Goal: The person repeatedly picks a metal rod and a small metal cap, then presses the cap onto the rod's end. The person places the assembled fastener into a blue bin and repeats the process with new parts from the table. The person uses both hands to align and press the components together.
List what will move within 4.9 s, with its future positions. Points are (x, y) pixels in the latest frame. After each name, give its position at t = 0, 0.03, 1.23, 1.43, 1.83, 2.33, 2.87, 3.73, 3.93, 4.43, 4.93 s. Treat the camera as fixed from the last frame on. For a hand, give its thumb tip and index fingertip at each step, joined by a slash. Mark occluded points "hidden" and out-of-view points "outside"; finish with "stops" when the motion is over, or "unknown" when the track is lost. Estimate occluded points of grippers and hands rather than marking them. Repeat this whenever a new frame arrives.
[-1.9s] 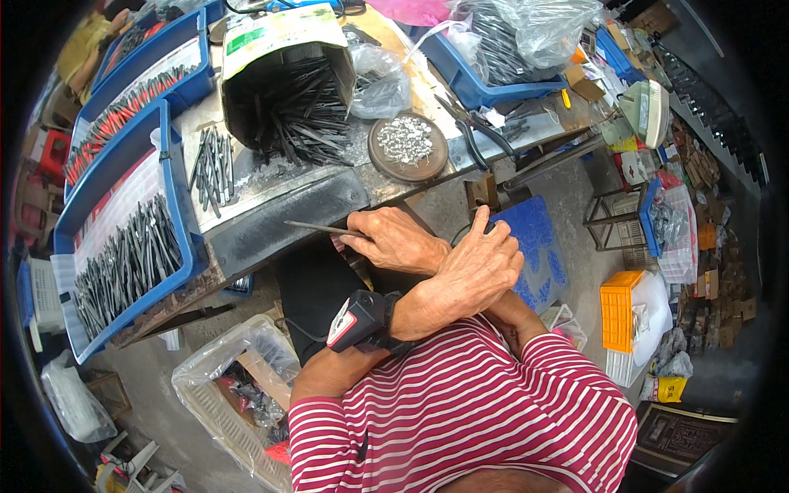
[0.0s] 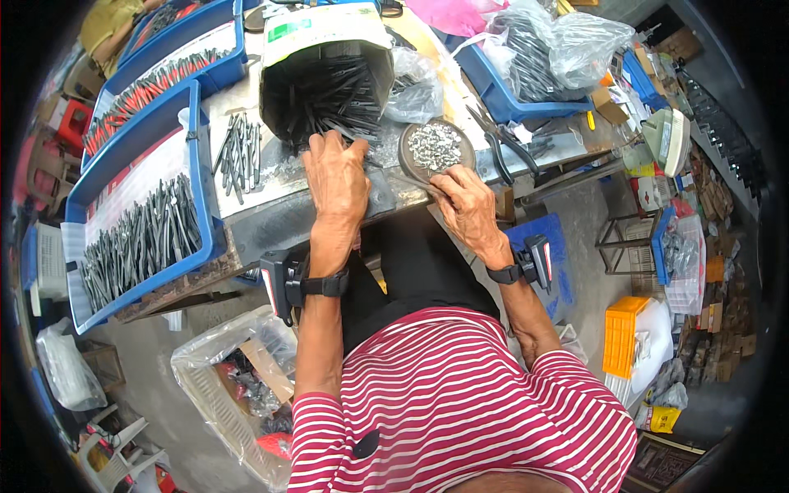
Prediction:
metal file with dark handle: (419, 184) (420, 183) (458, 170) (458, 172) (449, 175) (448, 175) (452, 176) (476, 184) (466, 182) (446, 174) (447, 175)
thin black rod: hidden hidden (387, 208) (393, 210) (399, 212) (400, 211) (404, 213) (396, 213) (395, 212) (395, 216) (402, 214)
left hand: (353, 165)/(362, 150) (353, 165)/(362, 150) (395, 207)/(393, 196) (399, 214)/(391, 195) (405, 219)/(402, 200) (400, 216)/(400, 200) (405, 218)/(406, 206) (399, 215)/(401, 207) (400, 216)/(399, 208) (401, 219)/(399, 205) (403, 218)/(406, 204)
right hand: (435, 190)/(437, 183) (435, 189)/(438, 183) (418, 192)/(419, 183) (419, 192)/(416, 181) (416, 197)/(413, 186) (416, 198)/(416, 187) (417, 200)/(418, 189) (449, 194)/(449, 173) (447, 185)/(450, 166) (429, 187)/(441, 169) (435, 188)/(442, 172)

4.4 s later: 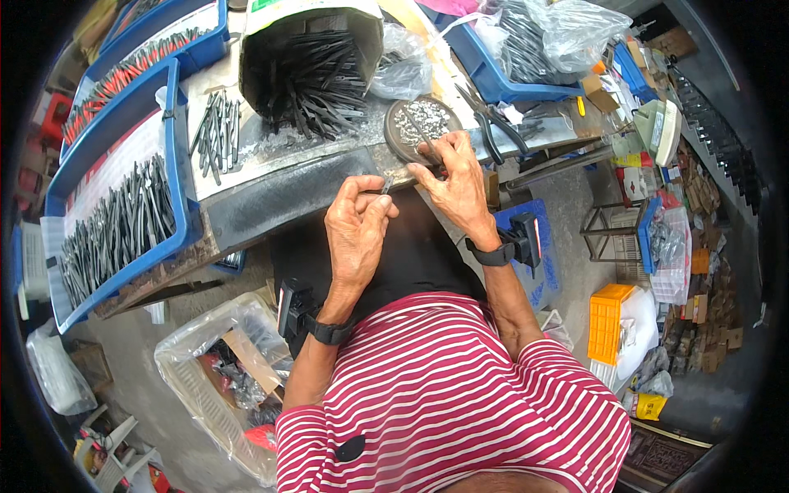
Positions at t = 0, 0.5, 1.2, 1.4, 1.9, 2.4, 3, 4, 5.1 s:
metal file with dark handle: (434, 153) (434, 154) (442, 148) (450, 147) (448, 155) (447, 161) (450, 162) (443, 154) hidden
left hand: (386, 198)/(384, 184) (389, 197)/(392, 183) (387, 195)/(390, 182) (384, 193)/(386, 180) (383, 191)/(386, 177) (382, 189)/(385, 177) (383, 192)/(386, 180) (381, 180)/(383, 168) (385, 189)/(386, 175)
right hand: (416, 166)/(428, 147) (422, 167)/(429, 150) (430, 156)/(434, 155) (431, 148)/(435, 147) (397, 183)/(400, 173) (396, 181)/(398, 174) (399, 179)/(404, 171) (394, 164)/(391, 149) (390, 54)/(395, 56)

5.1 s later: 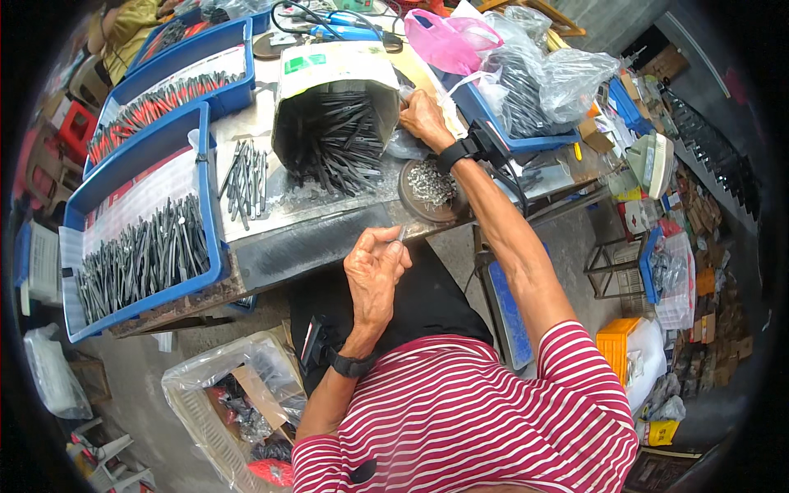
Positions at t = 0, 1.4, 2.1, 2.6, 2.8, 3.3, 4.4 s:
left hand: (399, 242)/(400, 229) (404, 246)/(408, 233) (397, 251)/(410, 234) (397, 251)/(408, 234) (394, 252)/(407, 234) (393, 259)/(407, 236) (398, 237)/(405, 229)
right hand: (402, 112)/(406, 114) (426, 204)/(424, 209) (425, 208)/(423, 211) (422, 209)/(421, 212) (422, 208)/(420, 211) (418, 215)/(420, 219) (412, 212)/(418, 224)

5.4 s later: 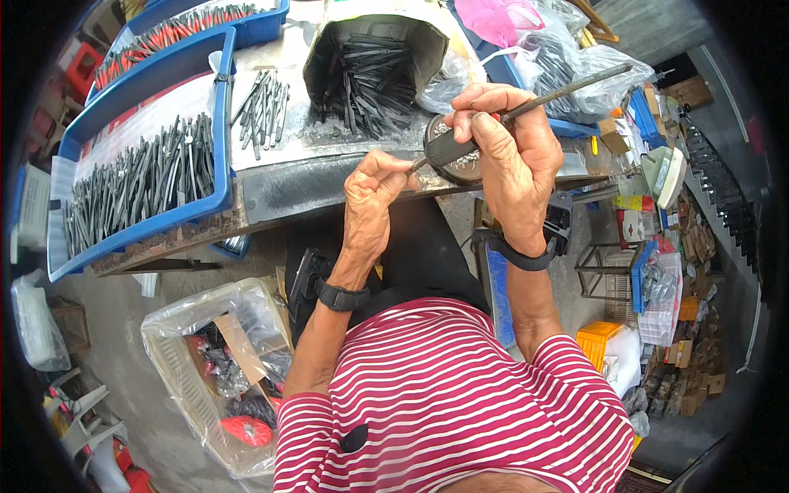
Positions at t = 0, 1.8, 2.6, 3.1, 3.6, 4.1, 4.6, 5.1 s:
metal file with dark handle: (518, 111) (486, 157) (460, 177) (443, 170) (454, 165) (464, 164) (476, 172) (459, 179)
thin black rod: (413, 169) (422, 173) (426, 188) (380, 163) hidden hidden hidden hidden
left hand: (408, 172)/(406, 170) (418, 178)/(421, 168) (429, 187)/(432, 177) (378, 174)/(381, 161) (262, 120)/(262, 92) (360, 131)/(374, 119) (380, 135)/(394, 129) (383, 135)/(401, 124)
right hand: (483, 115)/(477, 102) (446, 163)/(462, 140) (438, 173)/(446, 186) (420, 170)/(419, 182) (433, 170)/(430, 182) (447, 168)/(443, 177) (462, 172)/(462, 166) (455, 181)/(459, 169)

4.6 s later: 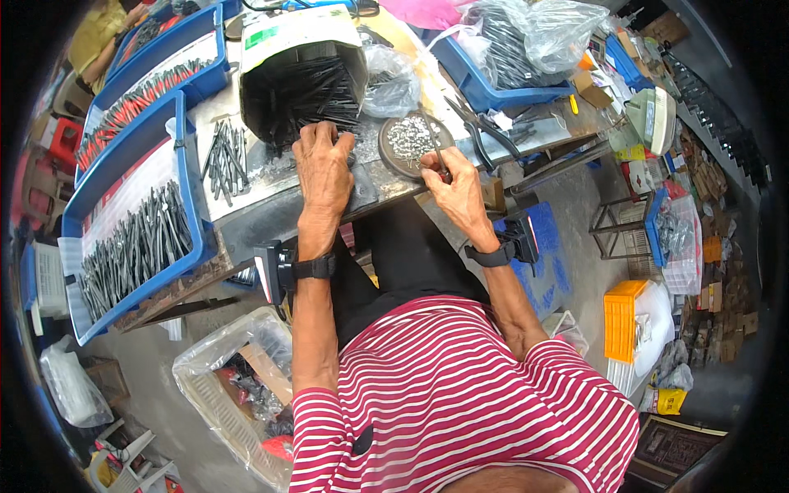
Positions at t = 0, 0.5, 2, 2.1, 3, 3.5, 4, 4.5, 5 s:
metal file with dark handle: (441, 165) (425, 177) (442, 173) (444, 173) (437, 162) (437, 167) (422, 179) (429, 99) (385, 75)
left hand: (337, 154)/(349, 145) (338, 154)/(350, 139) (377, 184)/(380, 171) (377, 185)/(379, 172) (380, 188)/(382, 180) (385, 194)/(384, 183) (386, 201)/(385, 193) (380, 202)/(376, 196) (376, 205)/(375, 202)
right hand: (427, 170)/(426, 163) (421, 180)/(423, 167) (424, 174)/(429, 171) (423, 174)/(428, 171) (397, 170)/(398, 174) (396, 176)/(398, 179) (399, 180)/(394, 186) (404, 110)/(405, 120) (386, 84)/(385, 80)

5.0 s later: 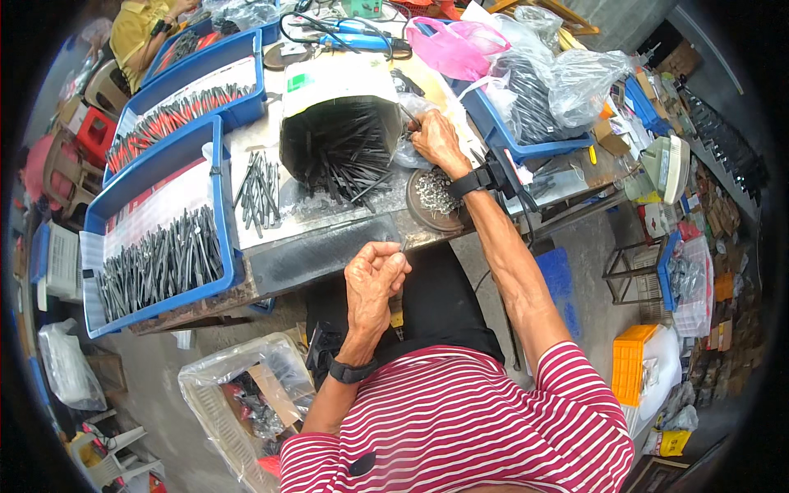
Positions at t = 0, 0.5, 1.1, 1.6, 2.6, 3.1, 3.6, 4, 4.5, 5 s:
metal file with dark handle: (415, 122) (423, 115) (432, 231) (443, 237) (459, 226) (457, 225) (454, 231) (455, 229) (453, 221) (480, 186)
thin black rod: (401, 251) (398, 251) (387, 246) (391, 250) (410, 262) (410, 263) (408, 267) (408, 261) (405, 250) (388, 229)
small metal clip: hidden hidden (403, 248) (407, 256) (420, 247) (417, 249) (415, 255) (414, 251) (410, 242) (394, 220)
left hand: (401, 253)/(399, 249) (397, 250)/(395, 243) (390, 246)/(385, 237) (395, 253)/(387, 242) (411, 265)/(407, 256) (410, 268)/(406, 258) (407, 271)/(401, 261) (407, 269)/(403, 253) (402, 252)/(402, 243) (387, 233)/(383, 226)
right hand: (416, 131)/(415, 126) (418, 125)/(425, 125) (411, 243)/(405, 242) (413, 258)/(408, 250) (428, 232)/(428, 230) (424, 233)/(424, 233) (419, 243)/(423, 246) (420, 239)/(425, 242) (416, 230)/(421, 231) (467, 184)/(453, 171)

